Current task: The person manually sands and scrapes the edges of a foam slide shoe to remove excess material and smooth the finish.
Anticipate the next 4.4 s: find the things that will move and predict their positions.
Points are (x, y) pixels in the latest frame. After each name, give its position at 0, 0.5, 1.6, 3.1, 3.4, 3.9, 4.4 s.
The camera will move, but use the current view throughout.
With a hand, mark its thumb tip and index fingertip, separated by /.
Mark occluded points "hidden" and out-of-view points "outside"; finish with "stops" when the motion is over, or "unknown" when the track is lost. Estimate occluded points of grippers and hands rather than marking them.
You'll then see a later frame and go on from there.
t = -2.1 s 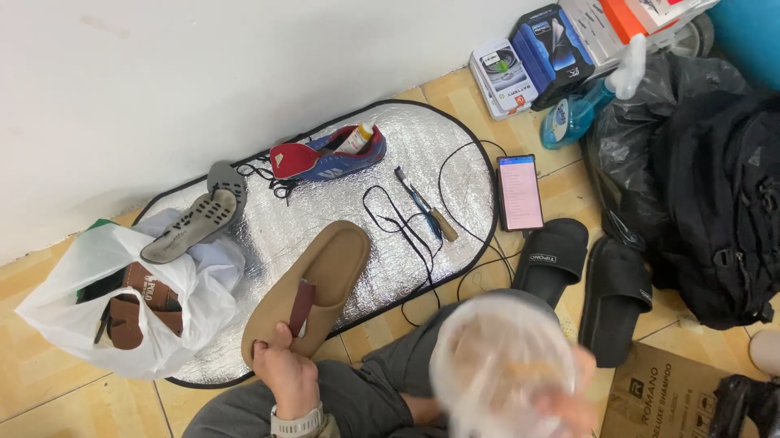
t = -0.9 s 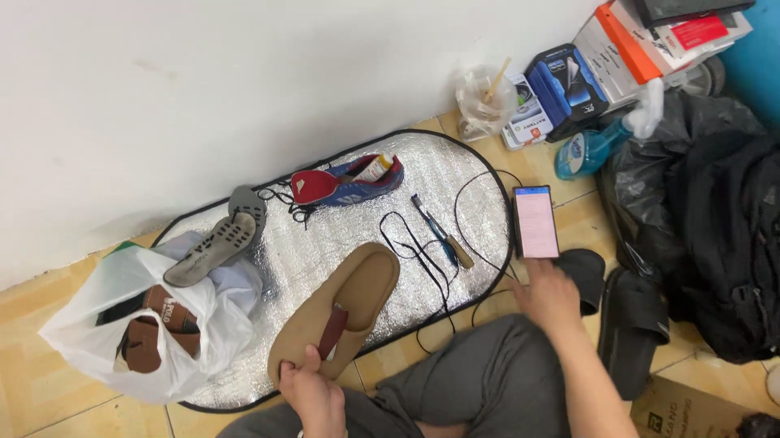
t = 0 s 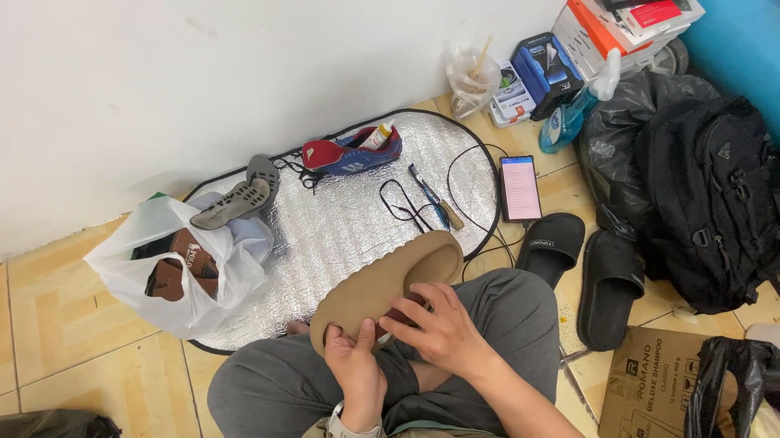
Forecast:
tan foam slide shoe: (385, 288) (389, 288) (382, 284) (384, 302) (382, 307) (380, 299) (389, 307)
dark red sandpaper strip: (390, 321) (399, 322) (413, 303) (453, 248) (467, 224) stops
left hand: (367, 323)/(355, 309) (377, 324)/(365, 308) (375, 343)/(368, 310) (390, 339)/(376, 335) (387, 347)/(374, 347) (381, 346)/(363, 339) (392, 344)/(376, 336)
right hand: (399, 327)/(385, 316) (406, 324)/(397, 314) (427, 298)/(415, 293) (435, 269)/(426, 264) (457, 235)/(449, 232) (468, 223)/(462, 219) (461, 232)/(449, 226)

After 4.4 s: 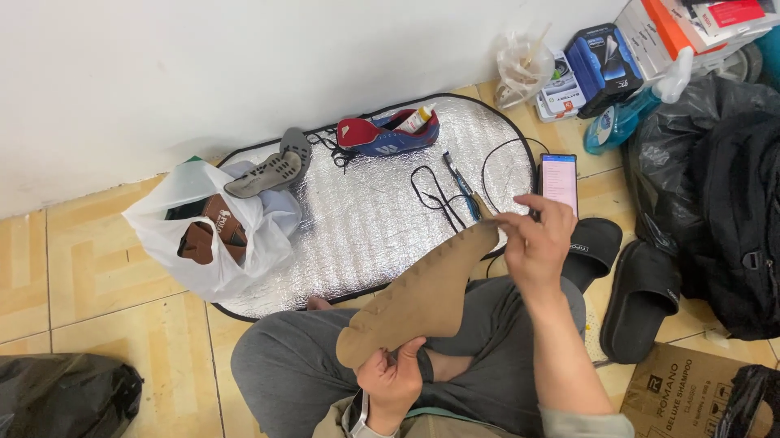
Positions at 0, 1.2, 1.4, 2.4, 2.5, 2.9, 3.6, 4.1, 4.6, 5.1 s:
tan foam slide shoe: (417, 298) (349, 164) (350, 165) (368, 187) (370, 184) (365, 184) (366, 189) (368, 193) stops
dark red sandpaper strip: (503, 218) (433, 124) (457, 122) (432, 146) (400, 182) (393, 190) (392, 196) (401, 172) (398, 183) (407, 167)
left hand: (417, 336)/(402, 325) (359, 205)/(350, 193) (351, 202)/(337, 194) (369, 221)/(362, 218) (366, 221)/(363, 215) (366, 224)/(354, 212) (367, 224)/(366, 207) (376, 222)/(376, 207) (385, 226)/(380, 203) (381, 223)/(376, 208)
right hand: (500, 229)/(490, 222) (431, 132)/(418, 129) (456, 128)/(444, 119) (434, 160)/(422, 146) (402, 184)/(395, 173) (400, 186)/(391, 177) (399, 191)/(388, 185) (400, 178)/(394, 169) (395, 189)/(393, 179) (405, 175)/(400, 167)

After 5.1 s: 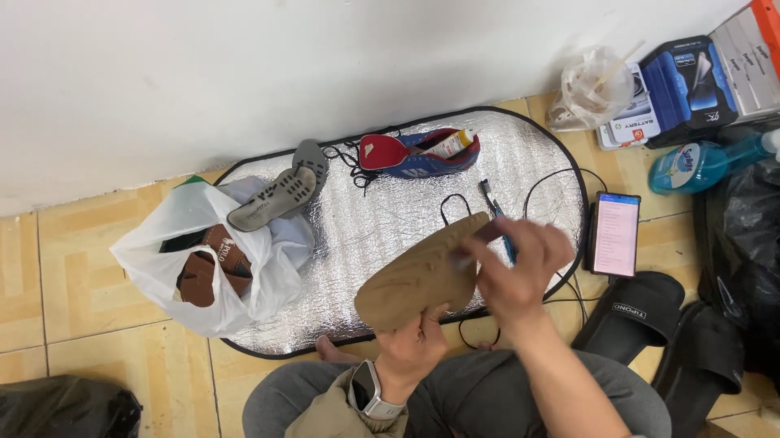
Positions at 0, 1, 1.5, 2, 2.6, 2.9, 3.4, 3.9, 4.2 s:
tan foam slide shoe: (422, 274) (406, 265) (391, 270) (410, 275) (417, 268) (418, 275) (425, 277) (425, 273) (422, 271)
dark red sandpaper strip: (477, 241) (449, 285) (482, 269) (530, 218) (546, 200) (517, 221) (544, 209) (526, 222) (486, 238)
left hand: (437, 306)/(433, 291) (410, 312)/(411, 295) (398, 305)/(390, 300) (413, 319)/(399, 312) (409, 312)/(394, 305) (415, 317)/(401, 310) (420, 316)/(410, 310) (426, 310)/(423, 301) (426, 306)/(431, 294)
right hand: (472, 249)/(468, 242) (457, 270)/(452, 264) (476, 269)/(477, 264) (519, 228)/(514, 223) (548, 207)/(541, 197) (518, 226)/(509, 213) (538, 215)/(531, 204) (515, 234)/(508, 224) (471, 248)/(471, 241)

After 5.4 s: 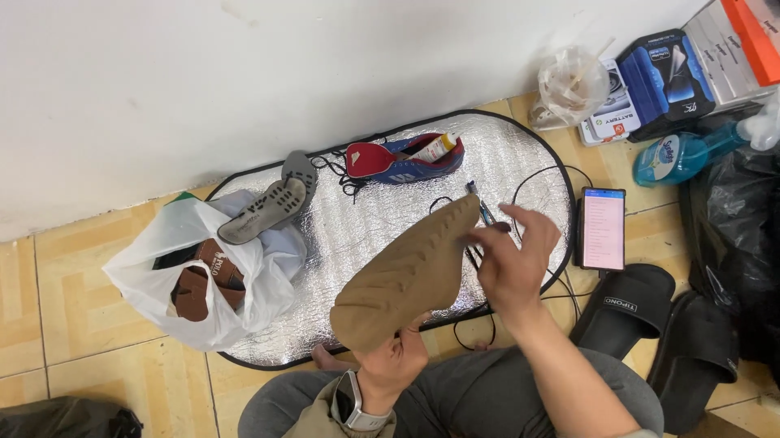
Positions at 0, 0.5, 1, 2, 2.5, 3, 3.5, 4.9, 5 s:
tan foam slide shoe: (405, 274) (400, 275) (399, 273) (374, 263) (373, 266) (374, 266) (374, 266) (380, 266) (380, 266)
dark red sandpaper strip: (484, 234) (439, 293) (476, 239) (637, 203) (620, 221) (610, 214) stops
left hand: (410, 309)/(416, 300) (406, 312)/(399, 299) (404, 309)/(390, 305) (375, 297)/(354, 297) (373, 301)/(349, 299) (375, 302)/(351, 296) (375, 304)/(352, 296) (380, 304)/(359, 305) (380, 303)/(360, 310)
right hand: (474, 242)/(468, 238) (439, 281)/(439, 282) (468, 244)/(467, 241) (643, 208)/(634, 205) (627, 230)/(615, 233) (616, 221)/(606, 221) (616, 220)/(606, 221) stops

